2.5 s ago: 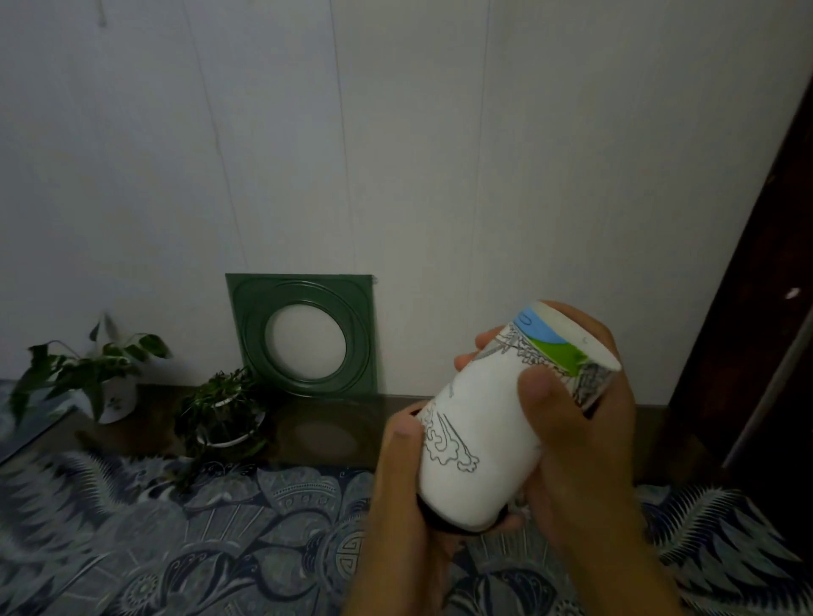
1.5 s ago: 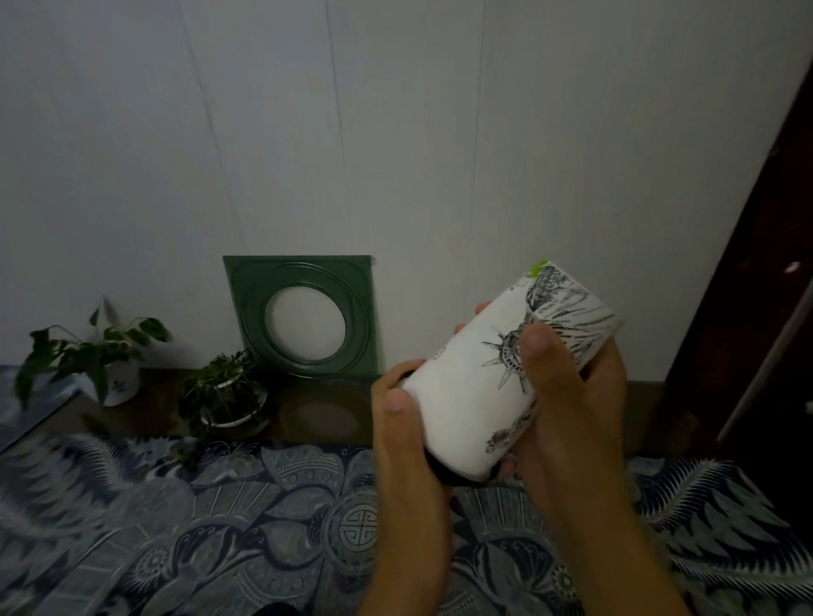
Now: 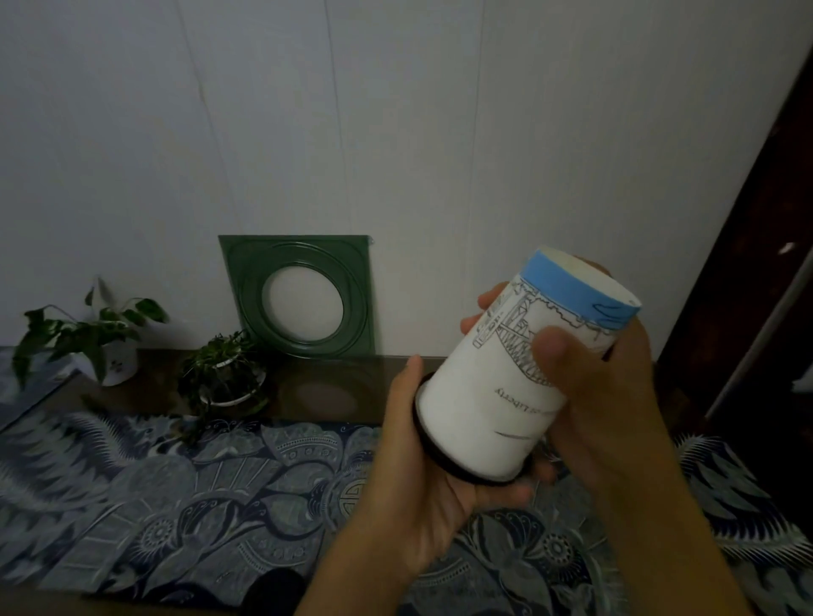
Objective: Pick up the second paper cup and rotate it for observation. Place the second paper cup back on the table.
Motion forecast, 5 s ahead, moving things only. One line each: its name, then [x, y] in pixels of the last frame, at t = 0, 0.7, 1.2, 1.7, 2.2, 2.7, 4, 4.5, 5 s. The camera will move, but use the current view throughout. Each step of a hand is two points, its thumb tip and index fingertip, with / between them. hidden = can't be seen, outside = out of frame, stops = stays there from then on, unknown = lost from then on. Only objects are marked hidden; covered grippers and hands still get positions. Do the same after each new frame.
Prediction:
white printed paper cup with black lid: [523, 368] [512, 375] [512, 369] [515, 375] [511, 380] [493, 382] [442, 552] outside outside
left hand: [425, 356]/[524, 381] [428, 361]/[520, 393] [461, 381]/[456, 350] [463, 371]/[472, 357] [450, 366]/[499, 371] [456, 401]/[451, 375] [412, 548]/[420, 546] outside outside
right hand: [538, 345]/[517, 279] [526, 350]/[513, 285] [540, 318]/[528, 295] [546, 328]/[536, 291] [535, 333]/[526, 302] [508, 349]/[536, 303] [475, 545]/[460, 529] outside/[443, 612] outside

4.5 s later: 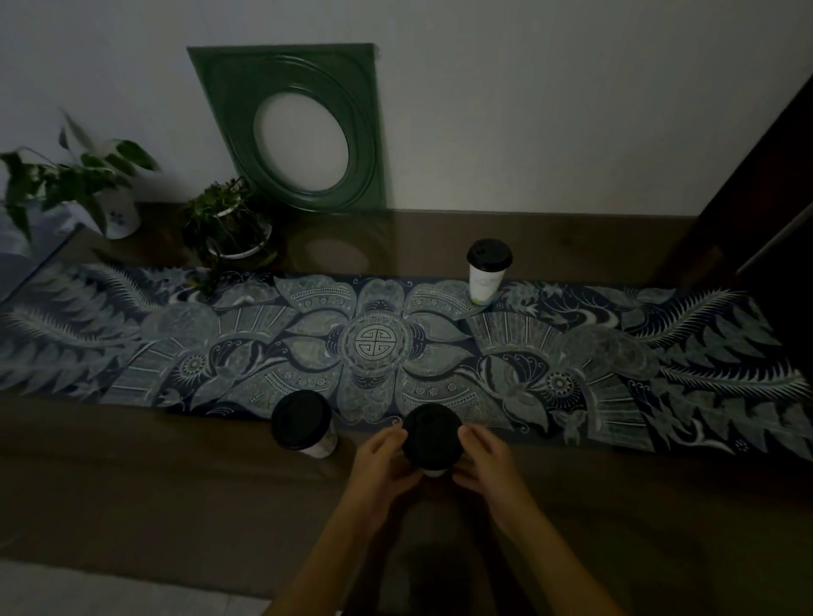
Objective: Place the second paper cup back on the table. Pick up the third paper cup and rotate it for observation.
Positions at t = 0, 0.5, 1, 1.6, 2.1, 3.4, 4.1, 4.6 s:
white printed paper cup with black lid: [486, 271] [486, 271] [486, 271] [486, 271] [492, 263] [497, 276] [590, 290] [619, 327]
left hand: [407, 434]/[414, 432] [409, 444]/[414, 436] [411, 413]/[396, 376] [470, 276]/[450, 219] [506, 263]/[490, 229] [486, 227]/[492, 225] [555, 189]/[592, 198] [594, 226]/[624, 231]
right hand: [459, 428]/[452, 425] [459, 437]/[456, 431] [480, 404]/[497, 371] [530, 289]/[580, 238] [501, 288]/[535, 266] [502, 294]/[515, 254] [600, 327]/[624, 215] [655, 352]/[668, 269]

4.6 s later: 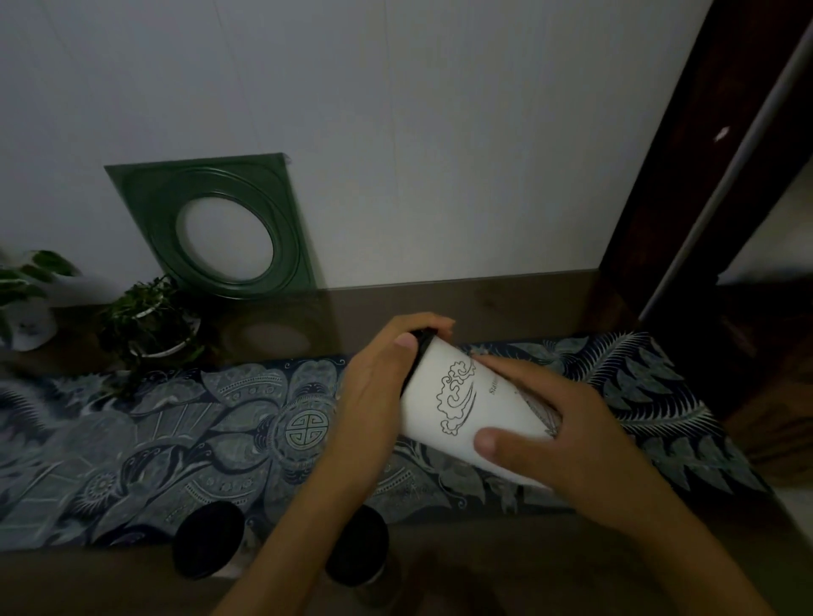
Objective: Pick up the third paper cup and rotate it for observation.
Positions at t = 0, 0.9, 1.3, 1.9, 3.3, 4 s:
white printed paper cup with black lid: [473, 409] [467, 404] [473, 404] [476, 392] [490, 380] [487, 386]
left hand: [407, 331]/[450, 326] [409, 324]/[440, 320] [402, 315]/[441, 304] [410, 311]/[457, 324] [408, 298]/[460, 306] [415, 298]/[461, 313]
right hand: [476, 442]/[475, 362] [463, 458]/[476, 360] [491, 450]/[484, 364] [479, 459]/[495, 345] [502, 449]/[511, 329] [502, 464]/[500, 340]

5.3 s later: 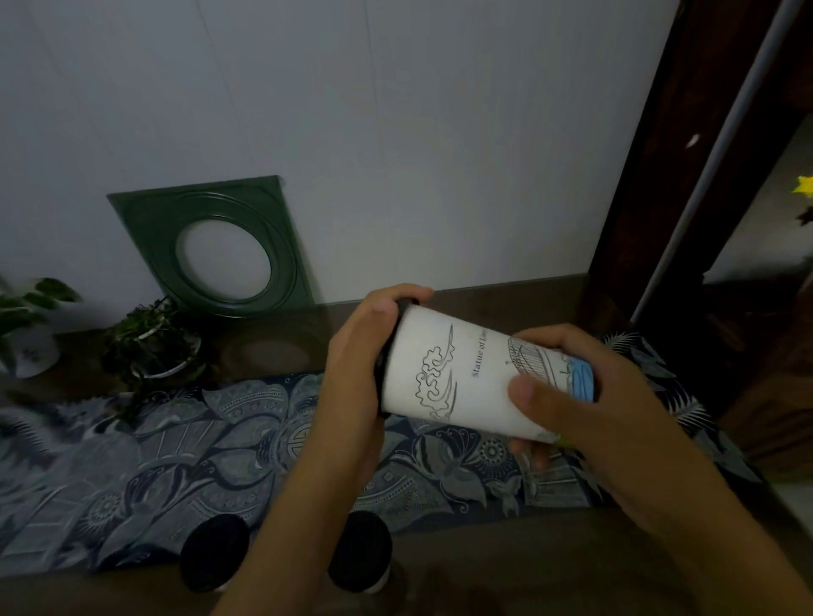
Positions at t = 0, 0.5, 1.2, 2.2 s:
left hand: [394, 299]/[433, 300] [395, 301]/[439, 305] [399, 302]/[444, 311] [410, 304]/[453, 295]
right hand: [504, 382]/[503, 348] [490, 434]/[492, 329] [483, 441]/[486, 327] [518, 424]/[499, 346]

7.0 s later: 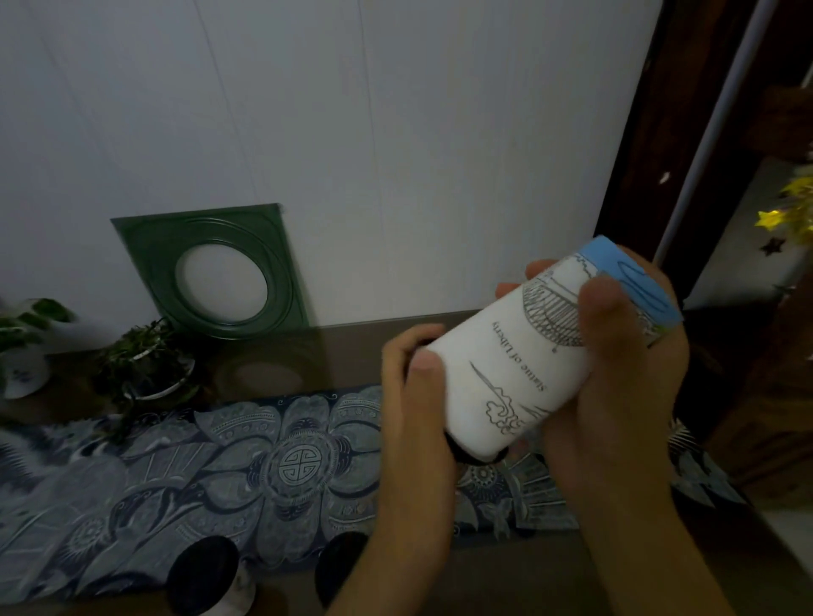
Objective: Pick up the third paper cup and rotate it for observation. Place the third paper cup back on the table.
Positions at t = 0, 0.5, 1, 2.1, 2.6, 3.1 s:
white printed paper cup with black lid: [544, 352] [539, 373] [509, 363] [489, 472] [489, 551] [493, 553]
left hand: [441, 356]/[461, 333] [442, 349]/[535, 375] [441, 384]/[442, 349] [456, 467]/[475, 453] [460, 538]/[471, 542] [463, 542]/[475, 544]

